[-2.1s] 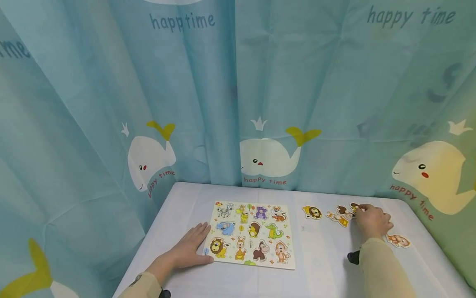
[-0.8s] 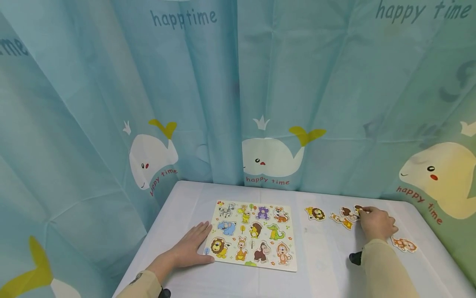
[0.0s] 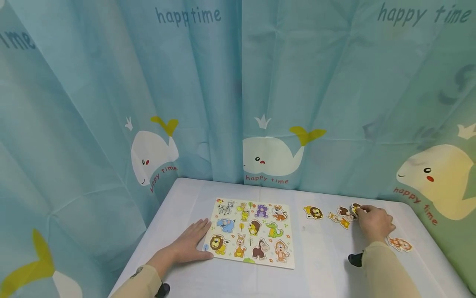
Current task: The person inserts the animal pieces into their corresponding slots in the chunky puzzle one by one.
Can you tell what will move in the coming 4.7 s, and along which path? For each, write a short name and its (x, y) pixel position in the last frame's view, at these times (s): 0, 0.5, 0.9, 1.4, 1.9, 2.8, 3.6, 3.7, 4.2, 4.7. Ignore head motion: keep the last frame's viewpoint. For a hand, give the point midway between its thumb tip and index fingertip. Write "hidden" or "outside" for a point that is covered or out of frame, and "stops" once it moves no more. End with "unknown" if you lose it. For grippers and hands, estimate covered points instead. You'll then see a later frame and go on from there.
brown hedgehog puzzle piece: (356, 209) (359, 208) (350, 204) (329, 202) (302, 209) (274, 219) (257, 226) (255, 228) stops
right hand: (364, 211) (366, 210) (356, 205) (334, 204) (306, 210) (275, 221) (259, 228) (257, 229) stops

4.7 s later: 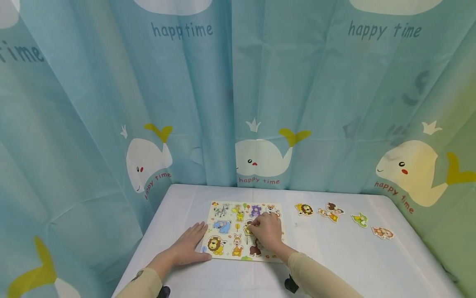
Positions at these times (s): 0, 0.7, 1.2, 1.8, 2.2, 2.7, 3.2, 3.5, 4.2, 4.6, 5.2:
right hand: (250, 230) (250, 230) (249, 230) (252, 226) (268, 216) (291, 210) (313, 211) (327, 214) (351, 221) (363, 225) (368, 224)

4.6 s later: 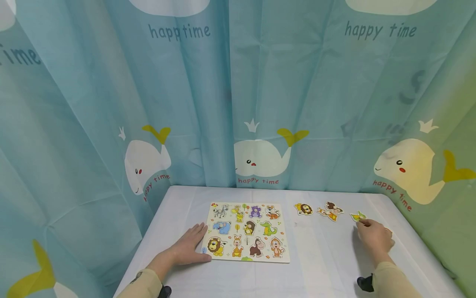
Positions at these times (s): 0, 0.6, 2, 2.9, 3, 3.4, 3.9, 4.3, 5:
green crocodile puzzle piece: (358, 217) (358, 217) (357, 216) (357, 215) (357, 215) (356, 214) (355, 211) (350, 209) (330, 206)
right hand: (362, 224) (367, 223) (367, 221) (367, 222) (367, 222) (367, 222) (363, 216) (357, 211) (336, 208)

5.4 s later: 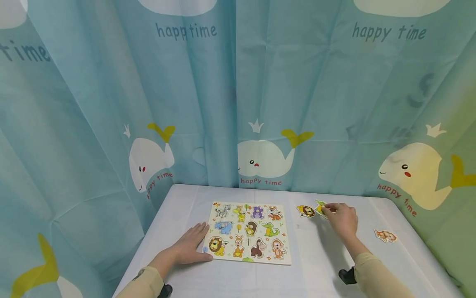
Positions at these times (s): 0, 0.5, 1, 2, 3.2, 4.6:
green crocodile puzzle piece: (321, 208) (306, 210) (298, 213) (284, 221) (271, 229) (270, 229)
right hand: (326, 210) (311, 211) (300, 214) (287, 222) (273, 231) (270, 231)

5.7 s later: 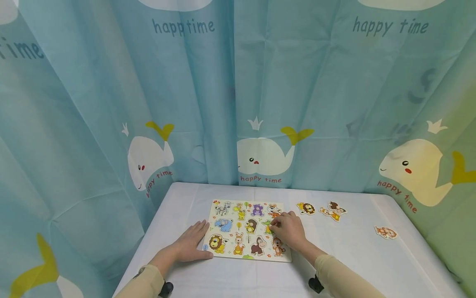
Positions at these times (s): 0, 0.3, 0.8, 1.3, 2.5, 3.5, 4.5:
right hand: (270, 228) (270, 228) (277, 224) (300, 215) (312, 212) stops

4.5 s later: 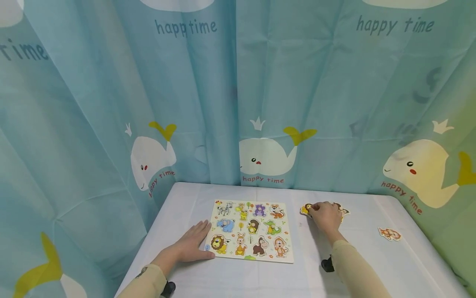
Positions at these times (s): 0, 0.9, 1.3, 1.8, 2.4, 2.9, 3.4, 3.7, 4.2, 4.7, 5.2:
lion puzzle piece: (309, 209) (309, 214) (309, 214) (307, 213) (297, 210) (282, 210) (266, 215) (256, 219) (247, 224) (238, 228) (230, 234)
right hand: (314, 212) (312, 217) (312, 217) (311, 214) (300, 211) (284, 211) (268, 216) (258, 220) (249, 224) (241, 229) (232, 235)

